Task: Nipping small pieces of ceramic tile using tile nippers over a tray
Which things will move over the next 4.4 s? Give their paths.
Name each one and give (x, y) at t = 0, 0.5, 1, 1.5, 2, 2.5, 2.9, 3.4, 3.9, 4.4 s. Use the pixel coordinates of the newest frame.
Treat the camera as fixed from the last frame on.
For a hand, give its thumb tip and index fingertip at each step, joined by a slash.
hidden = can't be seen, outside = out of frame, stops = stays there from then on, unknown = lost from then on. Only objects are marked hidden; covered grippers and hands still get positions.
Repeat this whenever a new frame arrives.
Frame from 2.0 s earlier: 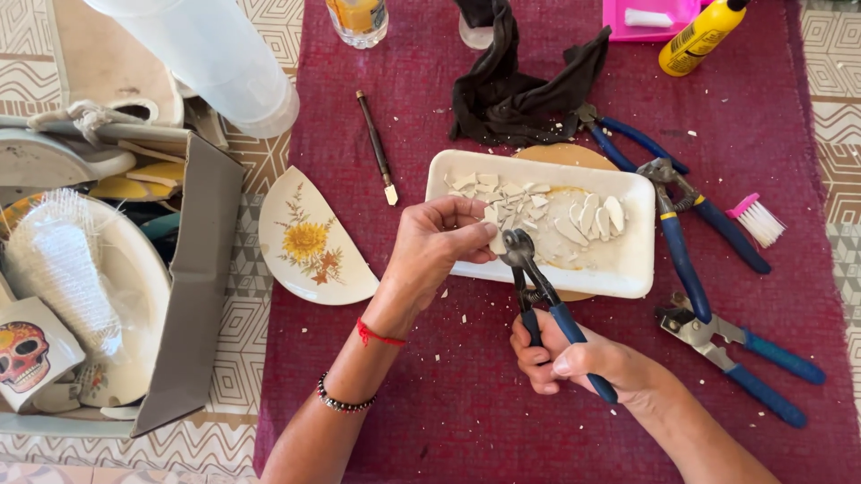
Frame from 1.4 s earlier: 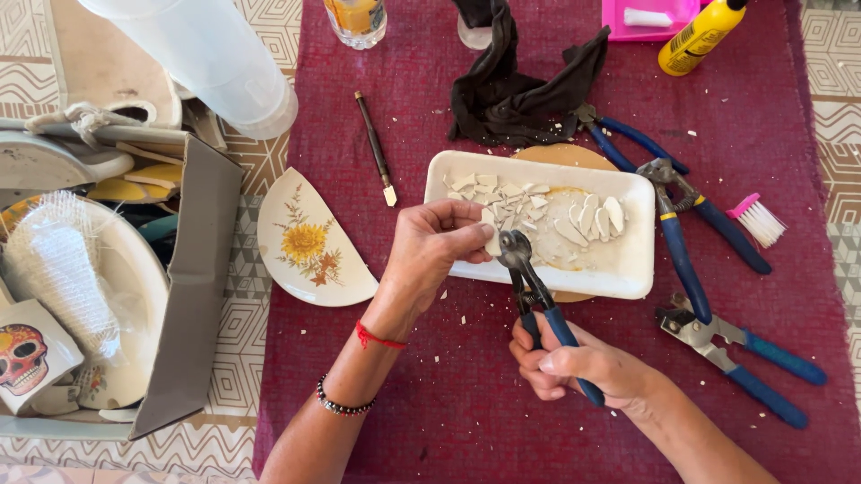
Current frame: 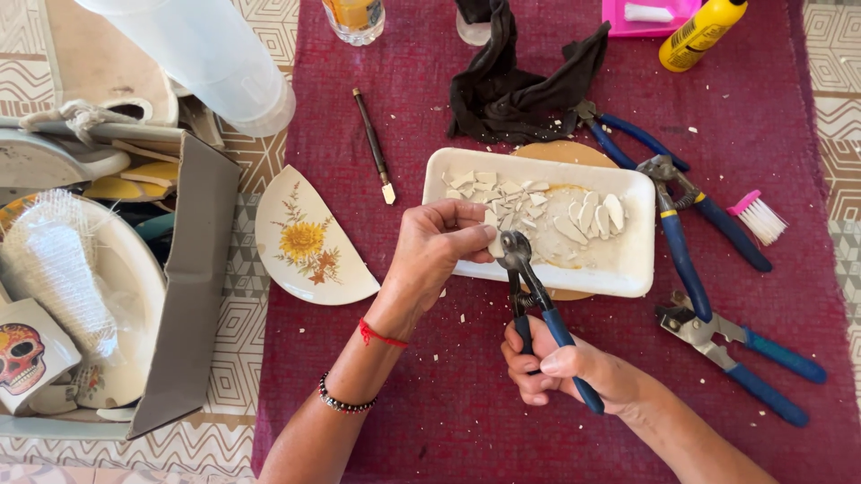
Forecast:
blue-handled wheeled tile nippers: (535, 294) (535, 297) (530, 294) (554, 278) (547, 285) (542, 288) (540, 288) (541, 287) (539, 290) (543, 284)
right hand: (542, 369)/(519, 354) (542, 371)/(518, 355) (523, 362)/(527, 353) (540, 350)/(533, 338) (547, 357)/(527, 338) (547, 361)/(524, 343) (543, 359)/(529, 344) (544, 359)/(526, 343) (540, 364)/(522, 345) (541, 357)/(535, 341)

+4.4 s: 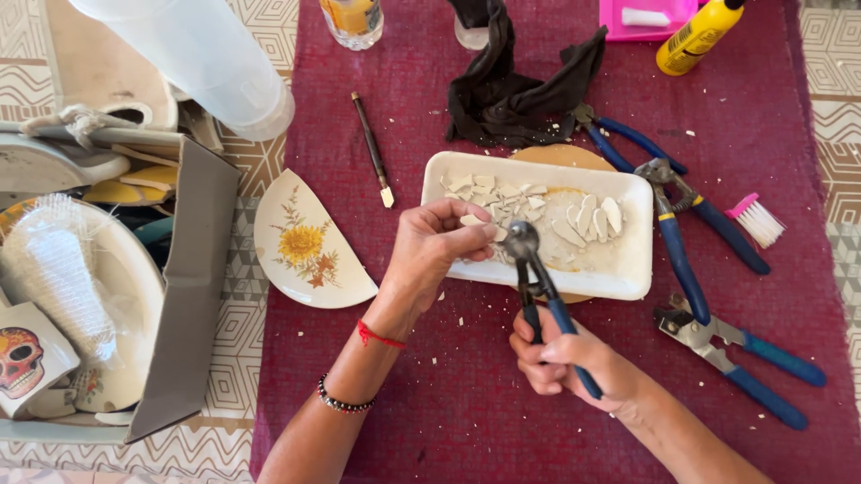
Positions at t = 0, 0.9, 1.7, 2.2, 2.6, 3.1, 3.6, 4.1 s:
small white ceramic shard: (483, 226) (501, 224) (503, 233) (501, 234) (496, 233) (499, 235) (501, 229) (506, 230)
left hand: (494, 228)/(489, 221) (501, 242)/(500, 204) (507, 247)/(510, 220) (505, 246)/(510, 221) (501, 246)/(505, 222) (501, 250)/(509, 229) (502, 240)/(515, 218) (505, 236)/(513, 221)
right hand: (539, 357)/(533, 340) (550, 355)/(529, 330) (551, 365)/(525, 341) (543, 360)/(532, 341) (530, 352)/(539, 343) (543, 358)/(534, 340) (552, 349)/(538, 332) (557, 357)/(533, 337)

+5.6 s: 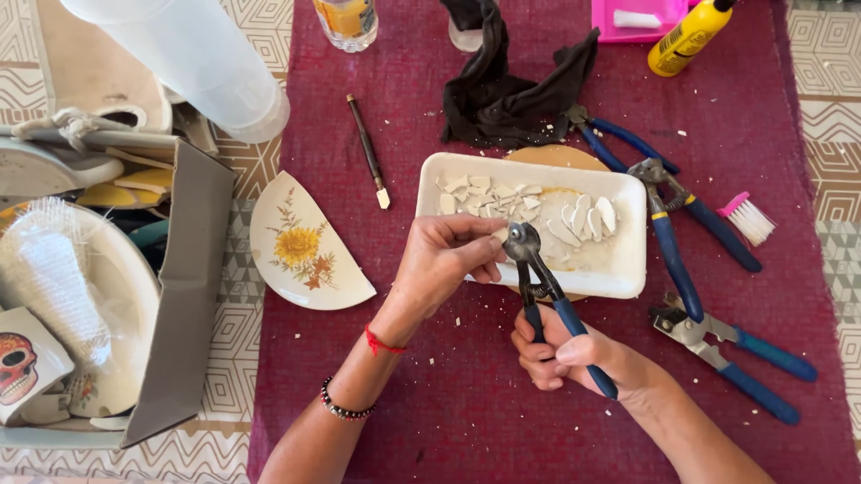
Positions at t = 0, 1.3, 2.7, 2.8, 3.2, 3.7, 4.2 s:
small white ceramic shard: (500, 235) (489, 233) (481, 239) (481, 239) (478, 237) (477, 243) (476, 244)
left hand: (498, 243)/(508, 228) (498, 237)/(500, 225) (491, 245)/(495, 241) (490, 245)/(495, 241) (489, 241)/(491, 238) (491, 251)/(490, 247) (490, 252)/(491, 249)
right hand: (554, 361)/(534, 341) (560, 357)/(521, 328) (549, 371)/(531, 354) (547, 369)/(531, 355) (535, 358)/(533, 350) (558, 375)/(533, 355) (552, 372)/(534, 356)

